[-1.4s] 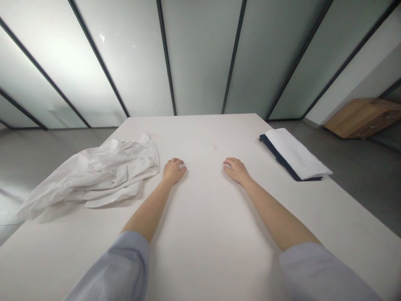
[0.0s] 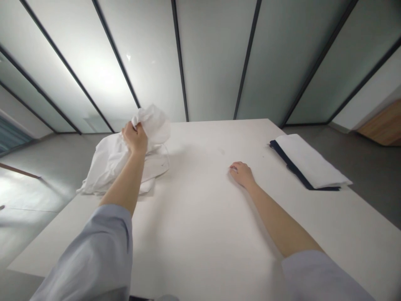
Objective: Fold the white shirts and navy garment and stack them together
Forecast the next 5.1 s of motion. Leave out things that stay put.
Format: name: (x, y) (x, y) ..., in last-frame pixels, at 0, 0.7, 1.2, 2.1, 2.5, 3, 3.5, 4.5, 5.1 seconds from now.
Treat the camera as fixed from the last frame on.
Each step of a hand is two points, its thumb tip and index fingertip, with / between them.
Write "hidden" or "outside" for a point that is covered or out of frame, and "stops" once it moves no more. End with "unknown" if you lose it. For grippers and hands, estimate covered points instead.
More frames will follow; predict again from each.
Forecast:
white long-sleeved shirt: (128, 144) (213, 164) (213, 160) (214, 167) (214, 172) (217, 181) (215, 191) (211, 182) (212, 182)
left hand: (139, 125)/(143, 128) (213, 174)/(209, 176) (198, 167)/(197, 160) (214, 182)/(211, 169) (208, 172)/(203, 169) (207, 170)/(198, 170) (202, 159)/(201, 160) (201, 171)/(197, 161) (197, 169)/(195, 164)
right hand: (231, 170)/(229, 169) (233, 170)/(232, 165) (219, 178)/(223, 179) (229, 174)/(235, 171) (235, 175)/(238, 170) (239, 182)/(243, 185) (234, 167)/(238, 157) (248, 164)/(245, 166) (241, 176)/(235, 167)

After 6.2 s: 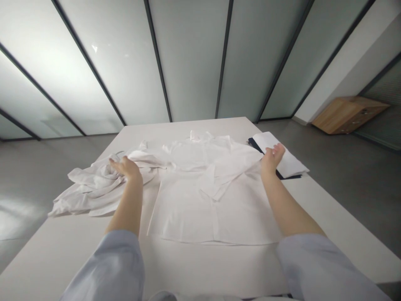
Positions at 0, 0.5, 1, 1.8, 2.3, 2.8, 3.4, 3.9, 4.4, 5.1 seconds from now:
white long-sleeved shirt: (207, 182) (203, 180) (201, 177) (204, 179) (204, 186) (203, 188) (204, 188) (204, 187) (204, 188) (203, 184)
right hand: (264, 147)/(265, 142) (214, 171)/(215, 163) (211, 177)/(210, 172) (230, 169)/(229, 164) (226, 180)/(231, 174) (220, 175)/(224, 166) (253, 157)/(256, 151) (239, 158)/(236, 155) (233, 164)/(231, 161) (232, 166)/(231, 161)

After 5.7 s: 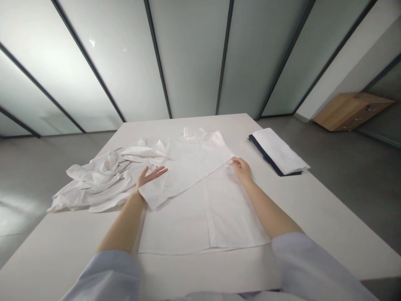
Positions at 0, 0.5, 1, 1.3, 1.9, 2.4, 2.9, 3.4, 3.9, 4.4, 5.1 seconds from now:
left hand: (152, 168)/(163, 172) (158, 193)/(162, 188) (166, 184)/(164, 182) (172, 174)/(174, 169) (172, 176)/(174, 171) (174, 178)/(174, 172) (176, 178)/(174, 174) (193, 193)/(185, 176) (188, 187)/(184, 176) stops
right hand: (233, 163)/(231, 162) (232, 162)/(232, 156) (236, 156)/(236, 151) (229, 154)/(232, 152) (242, 148)/(242, 151) (236, 147)/(238, 146) (225, 165)/(228, 158) (216, 168)/(221, 160) stops

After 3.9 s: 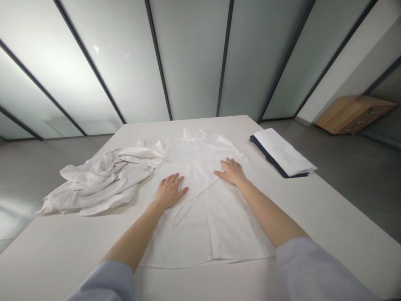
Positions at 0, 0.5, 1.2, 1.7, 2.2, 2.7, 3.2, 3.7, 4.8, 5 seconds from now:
right hand: (214, 171)/(220, 162) (214, 171)/(220, 162) (217, 171)/(221, 162) (221, 170)/(221, 164) (221, 170)/(221, 164) (221, 170)/(220, 164) (222, 169)/(220, 164) (221, 168)/(220, 164) (231, 158)/(228, 157) (242, 155)/(238, 156)

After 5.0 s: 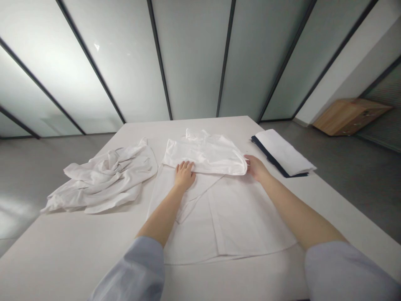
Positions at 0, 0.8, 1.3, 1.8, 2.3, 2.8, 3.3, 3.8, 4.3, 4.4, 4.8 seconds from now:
white long-sleeved shirt: (207, 187) (207, 186) (206, 187) (205, 189) (206, 188) (207, 200) (207, 201) (207, 212) (206, 218) (206, 221) (207, 222)
left hand: (192, 174)/(194, 164) (191, 172)/(194, 171) (191, 172)/(195, 170) (191, 168)/(192, 166) (191, 167)/(182, 161) (188, 173)/(179, 166) (179, 165)/(171, 159) (182, 171)/(175, 164) (188, 173)/(183, 164) (189, 174)/(183, 167) (187, 156)/(183, 151)
right hand: (243, 155)/(239, 156) (252, 175)/(250, 172) (253, 175)/(251, 170) (226, 175)/(227, 167) (226, 175)/(229, 165) (226, 175)/(228, 170) (224, 167)/(228, 159) (226, 171)/(231, 167) (220, 168)/(222, 162) (219, 167)/(222, 166) (216, 155)/(217, 153)

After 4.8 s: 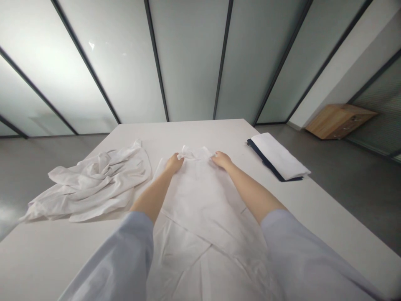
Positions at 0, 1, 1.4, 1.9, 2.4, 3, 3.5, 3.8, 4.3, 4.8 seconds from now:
white long-sleeved shirt: (202, 227) (202, 225) (203, 226) (201, 226) (201, 226) (200, 226) (201, 216) (200, 200) (199, 175) (199, 162)
left hand: (182, 159)/(178, 154) (180, 154)/(182, 159) (181, 158)/(182, 157) (177, 159)/(175, 154) (199, 171)/(194, 159) (196, 172)/(191, 159) (204, 178)/(196, 167) (200, 167)/(194, 160) (198, 179)/(191, 170) (196, 167)/(189, 159)
right hand: (213, 158)/(214, 156) (216, 152)/(216, 158) (216, 157)/(214, 156) (218, 159)/(217, 155) (205, 165)/(203, 159) (200, 163)/(203, 157) (207, 160)/(208, 153) (205, 180)/(210, 171) (203, 164)/(207, 156) (204, 174)/(207, 164)

